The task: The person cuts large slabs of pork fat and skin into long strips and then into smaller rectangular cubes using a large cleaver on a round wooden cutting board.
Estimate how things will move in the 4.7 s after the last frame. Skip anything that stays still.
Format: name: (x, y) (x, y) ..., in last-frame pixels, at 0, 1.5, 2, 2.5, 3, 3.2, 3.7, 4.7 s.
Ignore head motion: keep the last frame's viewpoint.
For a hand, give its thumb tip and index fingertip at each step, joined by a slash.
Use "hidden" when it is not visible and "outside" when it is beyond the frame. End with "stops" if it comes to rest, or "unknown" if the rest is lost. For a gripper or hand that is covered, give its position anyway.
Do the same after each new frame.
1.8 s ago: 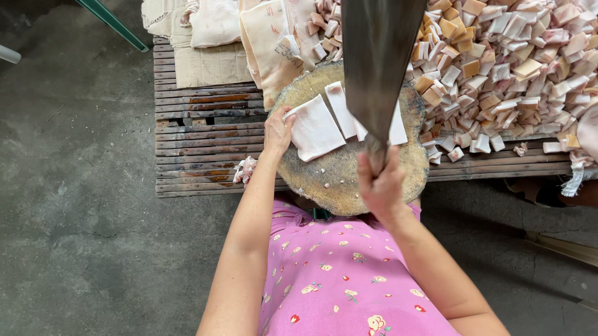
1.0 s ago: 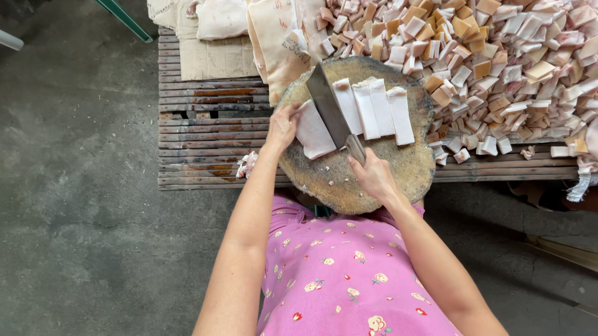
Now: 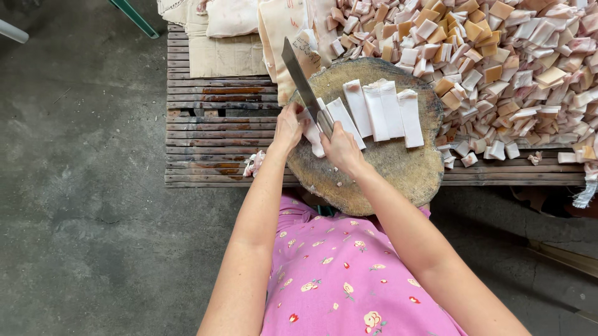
large steel cleaver: (304, 86) (378, 133) (436, 135) (421, 97) (439, 82) (399, 120) (404, 96) (439, 125)
white pork fat slab: (313, 135) (302, 146) hidden hidden hidden hidden hidden hidden
ragged pork fat strip: hidden (328, 124) (387, 107) (382, 113) (381, 117) (379, 121) (384, 118) hidden
left hand: (305, 119)/(300, 108) (300, 129)/(302, 124) (372, 108)/(367, 101) (362, 113)/(357, 110) (365, 115)/(360, 111) (364, 116)/(359, 112) (368, 117)/(366, 113) (410, 121)/(419, 116)
right hand: (322, 135)/(335, 133) (390, 190)/(398, 188) (425, 189)/(432, 191) (412, 157)/(422, 159) (420, 155)/(430, 152) (402, 164)/(413, 166) (399, 160)/(409, 160) (429, 177)/(436, 184)

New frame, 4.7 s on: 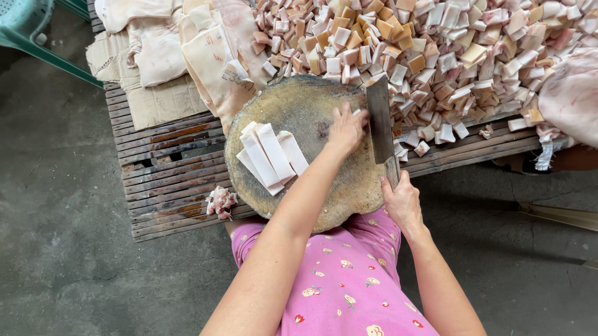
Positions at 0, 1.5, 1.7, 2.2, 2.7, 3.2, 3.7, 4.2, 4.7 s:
large steel cleaver: (381, 123) (380, 137) (378, 136) (358, 88) (344, 83) (339, 117) (345, 78) (357, 105) (344, 124)
white pork fat strip: (273, 151) (343, 135) (326, 136) (327, 137) (320, 128) (314, 131) (317, 133) (330, 135) (325, 131)
left hand: (359, 122)/(368, 115) (322, 133)/(320, 130) (305, 130)/(302, 126) (305, 140)/(301, 141) (300, 136)/(299, 137) (295, 134)/(295, 134) (301, 136)/(300, 136) (316, 136)/(315, 135) (317, 133)/(316, 133)
right hand: (383, 177)/(394, 180) (385, 189)/(395, 189) (383, 188)/(392, 189) (360, 165)/(370, 161) (359, 154)/(371, 149) (356, 166)/(370, 163) (349, 158)/(359, 158) (367, 165)/(377, 165) (358, 175)/(370, 175)

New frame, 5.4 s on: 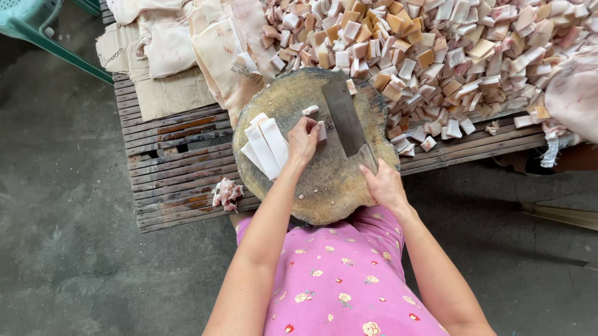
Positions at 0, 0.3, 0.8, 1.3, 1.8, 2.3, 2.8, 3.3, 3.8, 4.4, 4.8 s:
large steel cleaver: (346, 119) (369, 105) (387, 129) (391, 126) (394, 126) (398, 126) (396, 127) (387, 127) (379, 131) (380, 131) (371, 87)
white pork fat strip: (276, 141) (276, 141) (276, 141) (276, 141) (276, 141) (276, 141) (276, 141) (276, 141) (305, 142) (334, 129) (336, 132)
handful of pork fat cubes: hidden (333, 120) (333, 120) (333, 120) (341, 113) (350, 80) hidden hidden hidden hidden hidden
left hand: (318, 125)/(316, 123) (296, 128)/(295, 108) (316, 140)/(321, 115) (322, 155)/(320, 130) (347, 135)/(332, 92) (353, 99)/(361, 84) (318, 20)/outside (270, 107)/(264, 103) (298, 127)/(297, 125) (309, 129)/(309, 130) (316, 139)/(311, 137)
right hand: (363, 166)/(371, 170) (375, 172)/(378, 172) (390, 182)/(400, 182) (392, 180)/(402, 181) (392, 182)/(402, 183) (396, 179)/(405, 181) (394, 181)/(406, 182) (392, 181)/(403, 180) (388, 186)/(399, 186) (386, 182)/(398, 185) (380, 161)/(390, 158)

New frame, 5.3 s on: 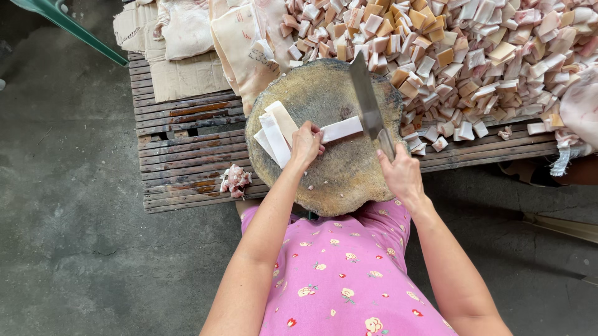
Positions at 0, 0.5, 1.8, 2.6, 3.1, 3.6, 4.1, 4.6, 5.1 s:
large steel cleaver: (367, 99) (354, 107) (352, 105) (403, 112) (402, 113) (386, 121) (393, 121) (390, 120) (387, 65)
cream pork skin strip: (283, 120) (283, 120) (283, 120) (283, 120) (283, 120) (289, 126) (314, 116) (344, 118) (344, 119)
left hand: (321, 131)/(319, 132) (322, 132)/(320, 131) (323, 131)/(321, 129) (361, 90)/(365, 83) (291, 29)/(289, 23) (286, 118)/(271, 99) (308, 115)/(313, 109) (314, 116)/(307, 109) (320, 123)/(314, 121)
right hand: (379, 150)/(389, 151) (365, 155)/(379, 154) (365, 157)/(371, 163) (397, 168)/(405, 170) (397, 168)/(407, 170) (389, 172)/(400, 173) (393, 171)/(403, 176) (392, 171)/(401, 174) (389, 145)/(400, 143)

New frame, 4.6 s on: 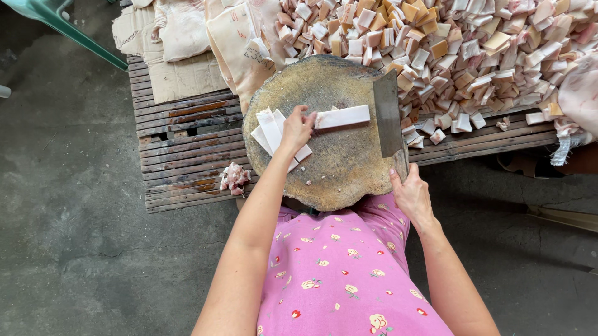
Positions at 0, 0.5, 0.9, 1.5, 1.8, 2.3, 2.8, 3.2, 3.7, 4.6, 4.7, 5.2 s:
large steel cleaver: (389, 118) (383, 63) (363, 96) (361, 96) (374, 61) (379, 103) (396, 63) (363, 100) (353, 104) (348, 123) (363, 118) (367, 117)
white pork fat strip: (270, 131) (270, 131) (270, 131) (270, 131) (270, 131) (270, 131) (270, 131) (270, 131) (270, 131) (274, 133) (277, 135) (333, 121)
left hand: (313, 116)/(306, 110) (319, 122)/(314, 121) (318, 123)/(314, 120) (323, 122)/(320, 121) (329, 122)/(326, 121) (328, 122)/(325, 122) (327, 122)/(325, 122) (326, 123)/(326, 121) (329, 124)/(331, 119) (275, 116)/(268, 110) (282, 118)/(278, 114) (312, 126)/(307, 122)
right hand: (391, 169)/(401, 172) (386, 143)/(398, 141) (374, 146)/(385, 148) (374, 148)/(384, 150) (371, 143)/(383, 144) (384, 152)/(382, 158) (388, 148)/(399, 149) (375, 152)/(382, 156) (364, 156)/(374, 157) (367, 170)/(377, 169) (377, 169)/(387, 168) (377, 167)/(389, 170)

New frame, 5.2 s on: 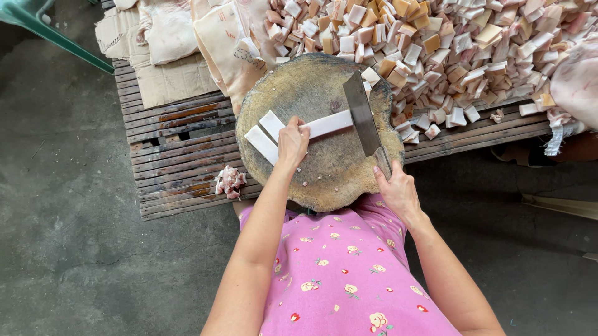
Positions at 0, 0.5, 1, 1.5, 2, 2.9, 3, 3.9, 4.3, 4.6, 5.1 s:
large steel cleaver: (363, 117) (345, 96) (369, 61) (355, 94) (342, 102) (382, 86) (395, 87) (413, 112) (412, 112) (406, 113) (389, 119)
white pork fat strip: (274, 126) (274, 126) (274, 126) (274, 126) (274, 126) (274, 126) (274, 126) (274, 126) (274, 126) (274, 126) (295, 150)
handful of pork fat cubes: (370, 80) (370, 80) (370, 80) (370, 80) (370, 80) (370, 80) (370, 80) (409, 36) hidden hidden hidden
left hand: (307, 127)/(302, 122) (307, 129)/(304, 126) (314, 125)/(311, 124) (314, 124)/(311, 123) (316, 124)/(312, 123) (318, 124)/(319, 118) (317, 121)/(319, 115) (388, 95)/(390, 72) outside (280, 83)/(278, 70) (292, 132)/(289, 125)
right hand: (375, 167)/(387, 169) (358, 153)/(369, 150) (373, 140)/(384, 140) (370, 149)/(380, 151) (355, 154)/(366, 153) (385, 156)/(393, 157) (396, 155)/(404, 156) (405, 167)/(412, 169) (406, 167)/(413, 168) (401, 167)/(410, 169) (393, 172)/(402, 176)

